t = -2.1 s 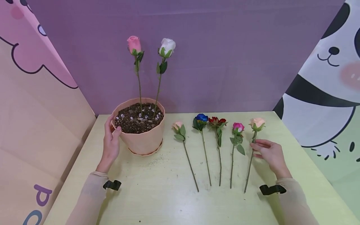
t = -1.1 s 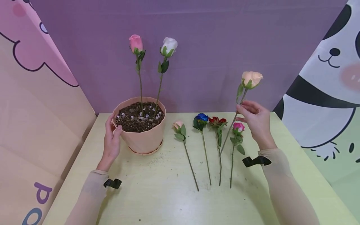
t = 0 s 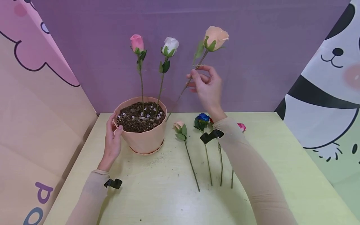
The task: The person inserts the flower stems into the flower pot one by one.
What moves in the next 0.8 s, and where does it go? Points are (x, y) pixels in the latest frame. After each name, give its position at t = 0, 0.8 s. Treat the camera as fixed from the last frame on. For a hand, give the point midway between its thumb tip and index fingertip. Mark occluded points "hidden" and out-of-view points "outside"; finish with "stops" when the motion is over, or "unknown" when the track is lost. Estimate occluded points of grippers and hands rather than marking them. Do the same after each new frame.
large peach rose: (199, 65) (161, 72)
right hand: (199, 71) (165, 77)

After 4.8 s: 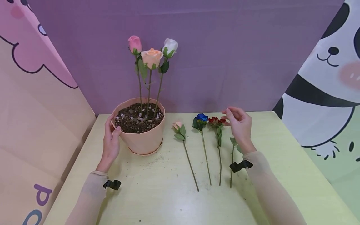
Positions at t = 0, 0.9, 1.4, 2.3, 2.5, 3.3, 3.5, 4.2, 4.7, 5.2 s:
magenta rose: (233, 148) (233, 148) (233, 148) (233, 146) (233, 145) (235, 141) (236, 136) (235, 119) (231, 102) (218, 82)
right hand: (231, 110) (236, 126) (238, 136) (239, 142) (238, 144) (239, 140) (239, 137) (239, 121) (234, 107) (220, 93)

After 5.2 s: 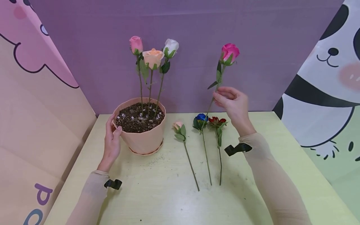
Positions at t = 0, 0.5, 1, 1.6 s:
magenta rose: (219, 82) (201, 68) (171, 59) (130, 69)
right hand: (220, 93) (203, 81) (176, 76) (141, 85)

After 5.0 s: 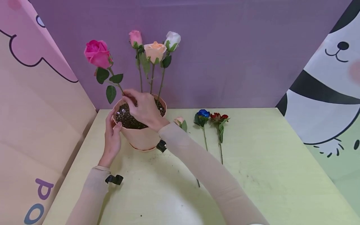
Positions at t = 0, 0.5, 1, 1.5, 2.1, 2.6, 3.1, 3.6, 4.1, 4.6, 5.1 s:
magenta rose: (115, 77) (111, 84) (122, 79) (121, 83) stops
right hand: (134, 97) (135, 104) (137, 104) (137, 103) (157, 102) (181, 105) (200, 110) (214, 118) (224, 128) (225, 138) (224, 141)

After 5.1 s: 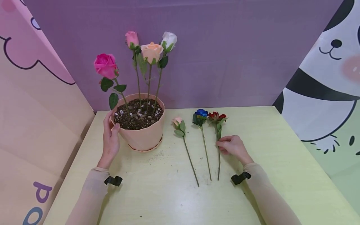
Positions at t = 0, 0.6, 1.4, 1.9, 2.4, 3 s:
red sunflower: (218, 137) (219, 131) (226, 103) (215, 94) (198, 77) (160, 69)
right hand: (222, 140) (224, 134) (225, 116) (212, 111) (198, 96) (167, 89)

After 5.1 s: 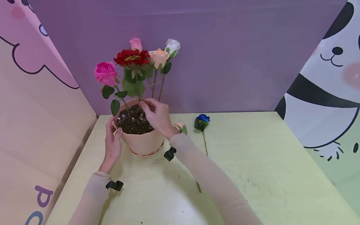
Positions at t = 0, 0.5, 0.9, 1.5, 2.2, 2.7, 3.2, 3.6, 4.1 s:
blue rose: (205, 139) (205, 139) (205, 139) (205, 139) (205, 139) (205, 141) (205, 140) (208, 138) (212, 125)
right hand: (149, 104) (153, 102) (166, 100) (199, 109) (214, 132) (211, 136) (210, 137) (212, 134) (216, 123)

